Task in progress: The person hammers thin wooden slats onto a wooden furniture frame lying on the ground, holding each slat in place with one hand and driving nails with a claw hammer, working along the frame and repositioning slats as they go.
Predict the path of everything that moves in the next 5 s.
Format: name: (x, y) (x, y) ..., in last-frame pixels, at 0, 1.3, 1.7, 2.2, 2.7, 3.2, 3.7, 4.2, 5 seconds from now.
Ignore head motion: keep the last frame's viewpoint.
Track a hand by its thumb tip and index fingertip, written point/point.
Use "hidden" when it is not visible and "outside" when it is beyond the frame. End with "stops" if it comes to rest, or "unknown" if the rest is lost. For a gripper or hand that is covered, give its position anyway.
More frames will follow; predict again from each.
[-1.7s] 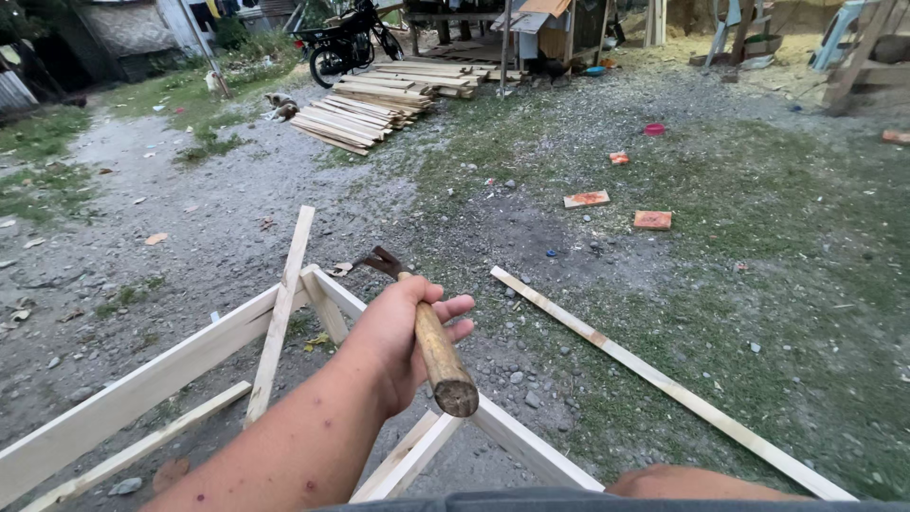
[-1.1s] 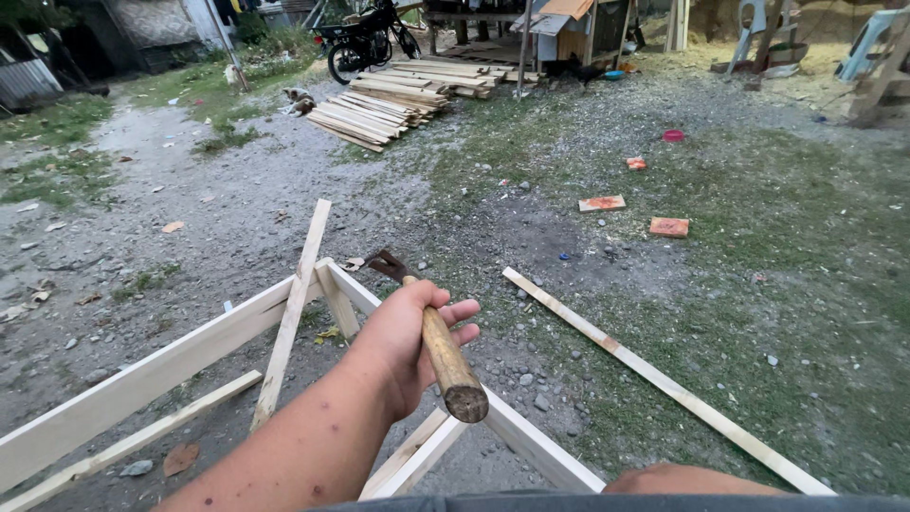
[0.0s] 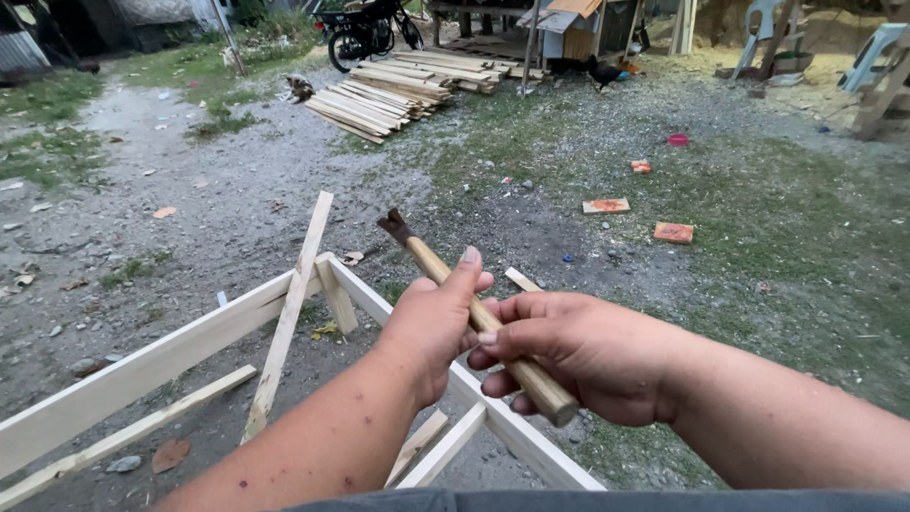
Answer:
claw hammer with wooden handle: (476, 316) (417, 309) (415, 300) (409, 306) (418, 297) (409, 294) stops
left hand: (468, 255)/(483, 281) (378, 278)/(395, 281) (382, 267)/(400, 269) (390, 262)/(410, 264) (383, 252)/(404, 251) (367, 237)/(389, 238) (372, 242)/(390, 241) (364, 238)/(383, 240) (357, 230)/(375, 232)
right hand: (486, 335)/(474, 337) (406, 332)/(417, 346) (403, 319)/(411, 340) (394, 324)/(405, 346) (407, 320)/(416, 334) (398, 312)/(410, 335) (399, 313)/(411, 333) (408, 302)/(414, 325) (401, 304)/(406, 324)

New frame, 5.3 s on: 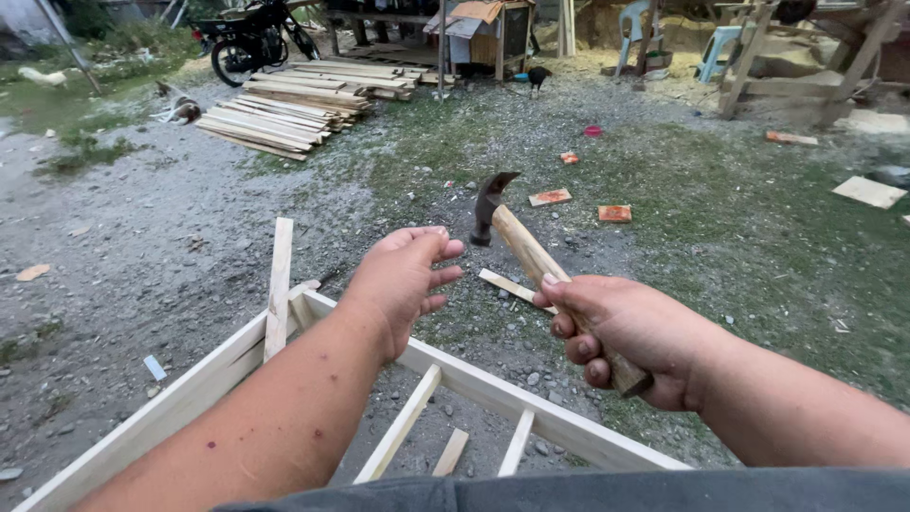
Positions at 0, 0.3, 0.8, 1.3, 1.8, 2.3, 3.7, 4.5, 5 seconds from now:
claw hammer with wooden handle: (547, 274) (570, 268) (598, 251) (583, 289) (504, 302) (516, 305) (730, 393) hidden hidden
left hand: (441, 234)/(449, 240) (449, 235)/(453, 240) (424, 231)/(421, 232) (334, 279)/(330, 278) (266, 335)/(268, 333) (305, 302)/(304, 300) (580, 249)/(588, 255) outside unknown
right hand: (547, 282)/(542, 305) (573, 280)/(567, 301) (606, 260)/(599, 282) (592, 281)/(588, 318) (509, 293)/(518, 329) (529, 298)/(533, 335) (754, 400)/(707, 431) unknown

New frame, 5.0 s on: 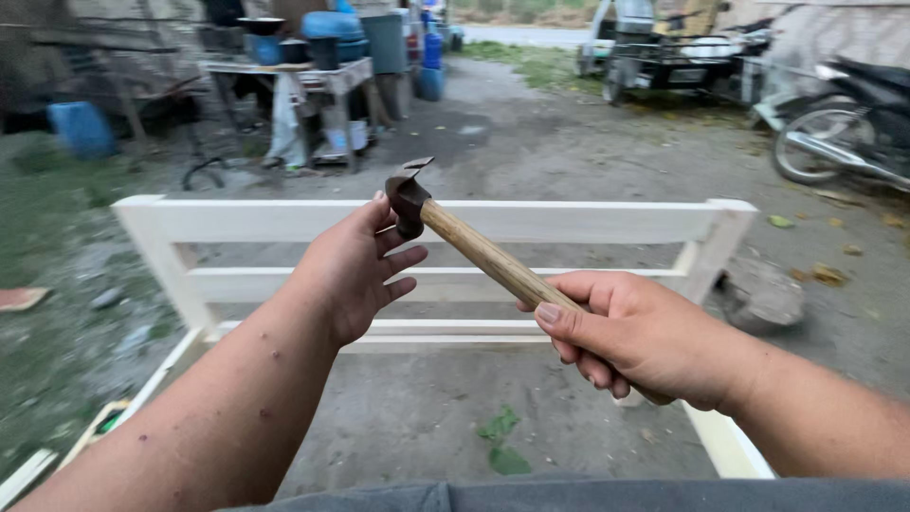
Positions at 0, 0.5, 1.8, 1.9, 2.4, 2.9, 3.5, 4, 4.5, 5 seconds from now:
claw hammer with wooden handle: (509, 270) (592, 331) (634, 503) (623, 486) (570, 407) (544, 328) (470, 288) (234, 337) outside outside
left hand: (379, 200)/(408, 215) (483, 234)/(510, 242) (593, 344)/(613, 366) (582, 335)/(601, 357) (523, 293)/(540, 309) (456, 254)/(470, 263) (325, 256)/(340, 262) outside unknown
right hand: (537, 309)/(547, 336) (595, 391)/(607, 388) outside outside (545, 435)/(561, 462) (539, 355)/(545, 377) (468, 304)/(484, 327) (230, 356)/(261, 373) outside outside

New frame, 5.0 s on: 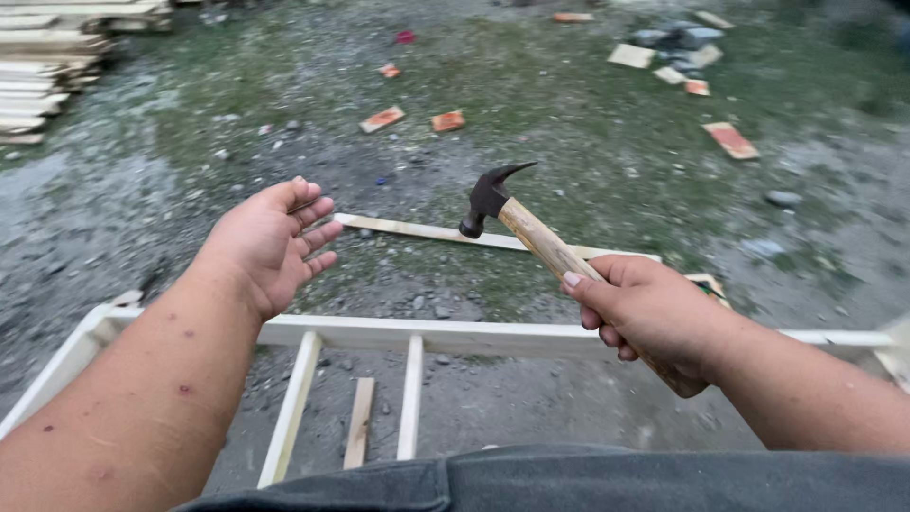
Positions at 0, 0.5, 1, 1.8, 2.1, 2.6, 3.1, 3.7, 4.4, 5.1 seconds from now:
claw hammer with wooden handle: (569, 265) (491, 203) (488, 191) (481, 194) (474, 195) (470, 191) (470, 195) (377, 192) (289, 195) (290, 200)
left hand: (302, 183)/(320, 193) (248, 163)/(266, 174) (206, 125)/(223, 137) (270, 115)/(281, 127) (282, 130)/(294, 142) (281, 143)/(294, 155) (275, 143)/(290, 153) (168, 166)/(187, 175) (90, 203)/(116, 210) (98, 215)/(123, 223)
right hand: (562, 276)/(572, 305) (486, 215)/(499, 231) (500, 214)/(497, 216) (490, 214)/(484, 219) (485, 217)/(480, 221) (481, 214)/(479, 217) (485, 216)/(483, 217) (382, 210)/(383, 217) (291, 211)/(290, 216) (292, 215)/(298, 221)

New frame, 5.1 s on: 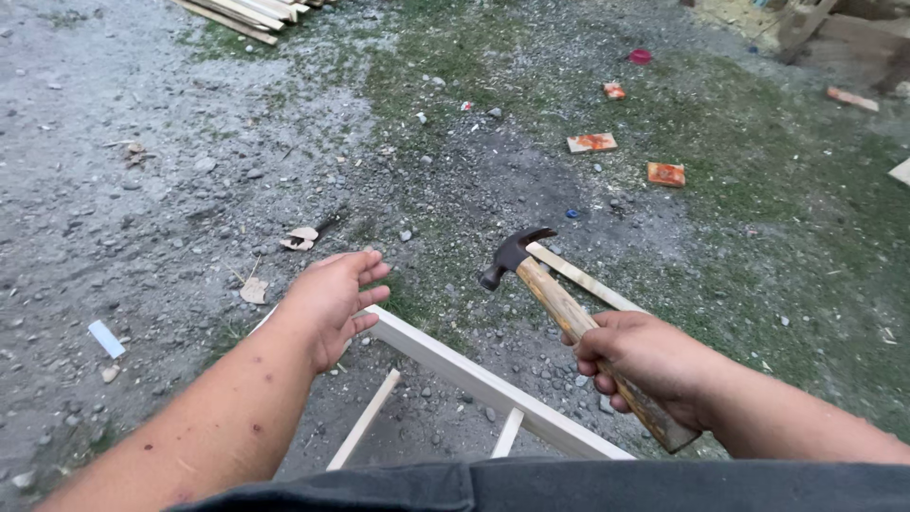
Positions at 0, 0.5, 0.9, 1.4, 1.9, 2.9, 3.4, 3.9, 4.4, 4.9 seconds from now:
claw hammer with wooden handle: (579, 327) (580, 303) (594, 293) (594, 281) (590, 280) (517, 304) (496, 324) (489, 333) stops
left hand: (370, 253)/(381, 257) (389, 252)/(396, 256) (404, 241)/(407, 248) (403, 212)/(404, 218) (413, 212)/(415, 221) (362, 283)/(365, 289) (401, 367)/(376, 347) (424, 354)/(409, 338) stops
right hand: (576, 350)/(576, 357) (583, 326)/(572, 328) (602, 310)/(584, 314) (601, 295)/(582, 298) (595, 295)/(592, 294) (515, 312)/(513, 315) (499, 329)/(497, 333) (489, 341)/(488, 339) (488, 338)/(485, 334) (483, 335)/(478, 332)

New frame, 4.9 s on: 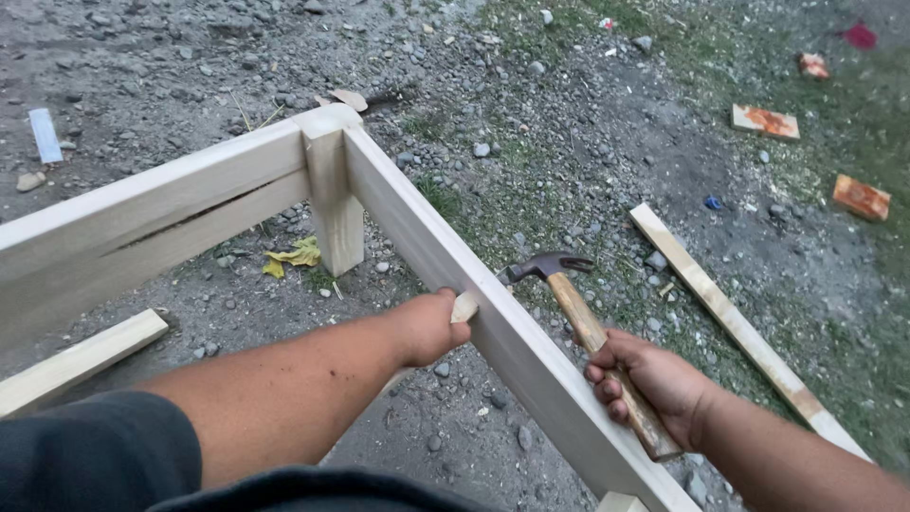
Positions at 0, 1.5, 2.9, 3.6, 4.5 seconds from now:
claw hammer with wooden handle: (596, 344) (604, 340) (621, 313) (607, 298) (655, 260)
thin pale wooden slat: (398, 378) (392, 381) (414, 375) (402, 381) (466, 317)
left hand: (465, 331)/(454, 301) (465, 330)/(449, 303) (469, 362)/(429, 322) (452, 357)/(429, 342) (456, 351)/(439, 344)
right hand: (596, 350)/(582, 340) (606, 352)/(581, 339) (616, 307)/(599, 325) (605, 290)/(594, 316) (657, 258)/(640, 279)

